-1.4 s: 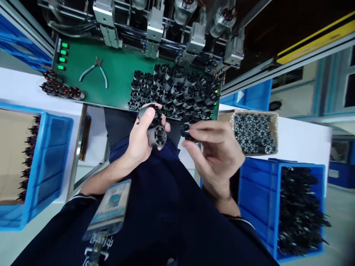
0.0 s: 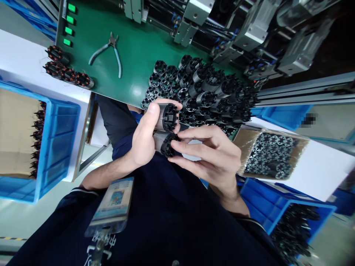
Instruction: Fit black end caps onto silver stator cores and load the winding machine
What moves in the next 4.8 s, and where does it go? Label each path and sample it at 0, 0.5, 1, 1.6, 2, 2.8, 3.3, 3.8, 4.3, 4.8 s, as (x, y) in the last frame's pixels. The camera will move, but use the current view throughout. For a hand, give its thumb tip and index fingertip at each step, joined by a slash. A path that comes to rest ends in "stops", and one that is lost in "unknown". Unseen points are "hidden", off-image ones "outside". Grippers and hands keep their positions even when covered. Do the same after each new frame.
blue-handled cutting pliers: (110, 50) (110, 50) (110, 50) (110, 50) (110, 50) (110, 50) (110, 44) (179, 122) (204, 135) (214, 131)
silver stator core: (163, 117) (157, 116) (164, 114) (152, 38) (164, 49) (162, 52) stops
black plastic end cap: (171, 117) (164, 115) (159, 66) (156, 35) (169, 46) (162, 50) stops
left hand: (152, 100)/(179, 109) (140, 97)/(171, 110) (175, 111)/(177, 112) (164, 48)/(157, 33) (176, 36)/(169, 44) (162, 32)/(159, 31) (111, 27)/(99, 38) (169, 132)/(168, 129) (117, 52)/(136, 38) (134, 54)/(150, 40)
right hand: (170, 158)/(171, 141) (163, 154)/(159, 137) (142, 141)/(145, 86) (188, 156)/(176, 147) (179, 149)/(170, 143) (168, 151)/(161, 142) (148, 157)/(141, 147) (164, 127)/(193, 91) (187, 140)/(199, 119) (200, 139)/(209, 113)

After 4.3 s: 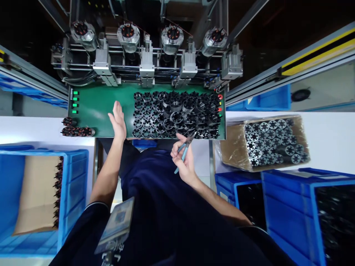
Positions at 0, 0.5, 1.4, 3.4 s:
blue-handled cutting pliers: (185, 146) (192, 140) (234, 75) (244, 15)
left hand: (107, 111)/(118, 96) (118, 108)/(128, 94) (121, 88)/(126, 96) (124, 88)/(117, 98)
right hand: (171, 154)/(175, 136) (181, 151)/(181, 129) (228, 80)/(214, 68) (229, 13)/(236, 26)

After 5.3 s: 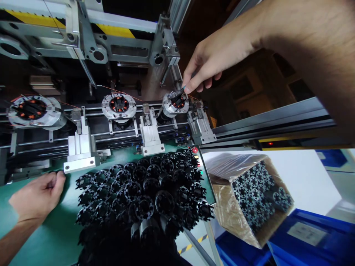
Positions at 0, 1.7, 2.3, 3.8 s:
blue-handled cutting pliers: (182, 92) (136, 91) (122, 86) (49, 90)
left hand: (57, 172)/(46, 191) (63, 173)/(57, 190) (63, 174)/(56, 190) (69, 173)/(70, 184)
right hand: (183, 90)/(188, 93) (125, 88)/(137, 95) (120, 86)/(132, 91) (35, 88)/(60, 101)

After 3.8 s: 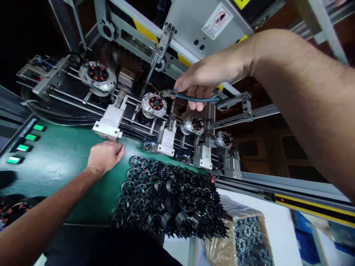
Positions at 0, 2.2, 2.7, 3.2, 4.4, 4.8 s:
blue-handled cutting pliers: (182, 95) hidden (122, 64) (121, 67) (116, 50) (115, 58)
left hand: (122, 146)/(115, 154) (124, 148)/(120, 153) (125, 149)/(123, 152) stops

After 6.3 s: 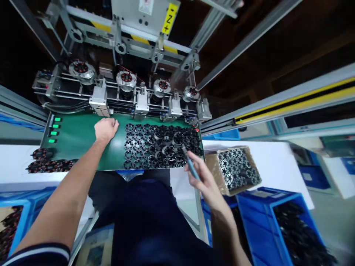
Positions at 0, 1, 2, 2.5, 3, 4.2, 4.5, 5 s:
blue-handled cutting pliers: (190, 163) (203, 160) (194, 155) (194, 155) (194, 155) (197, 149) (198, 149) (165, 160)
copper-wound stator: (81, 68) (81, 68) (77, 68) (79, 71) (58, 149) (68, 159) (68, 159) hidden
copper-wound stator: (126, 77) (126, 77) (124, 77) (121, 81) (84, 148) (81, 159) (81, 159) hidden
left hand: (117, 122)/(113, 128) (120, 153)/(120, 153) (86, 75)/(73, 65) (90, 71)/(77, 64) (68, 153)/(63, 153) (114, 175)/(113, 175) (121, 178)/(121, 180) (110, 185)/(113, 184)
right hand: (186, 177)/(184, 154) (193, 169)/(194, 151) (130, 87)/(125, 74) (119, 90)/(125, 89) (84, 158)/(86, 150) (198, 145)/(195, 143) (198, 144)/(197, 143) (174, 166)/(174, 154)

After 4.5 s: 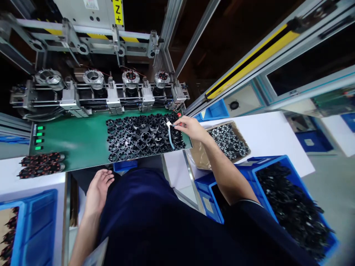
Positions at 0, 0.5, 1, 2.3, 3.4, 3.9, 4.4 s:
blue-handled cutting pliers: (171, 131) (128, 144) (79, 164) (83, 159) stops
copper-wound stator: (130, 75) (130, 75) (130, 75) (131, 76) hidden (36, 146) (44, 155)
copper-wound stator: (163, 76) (163, 76) (163, 76) (160, 78) (161, 80) (118, 109) (69, 141)
left hand: (102, 169)/(105, 172) (95, 178)/(101, 178) (63, 184)/(75, 179) (136, 85)/(128, 79) unknown
right hand: (174, 127)/(173, 127) (141, 148)/(140, 138) (83, 167)/(86, 162) (163, 91)/(162, 88) (157, 88)/(160, 88) unknown

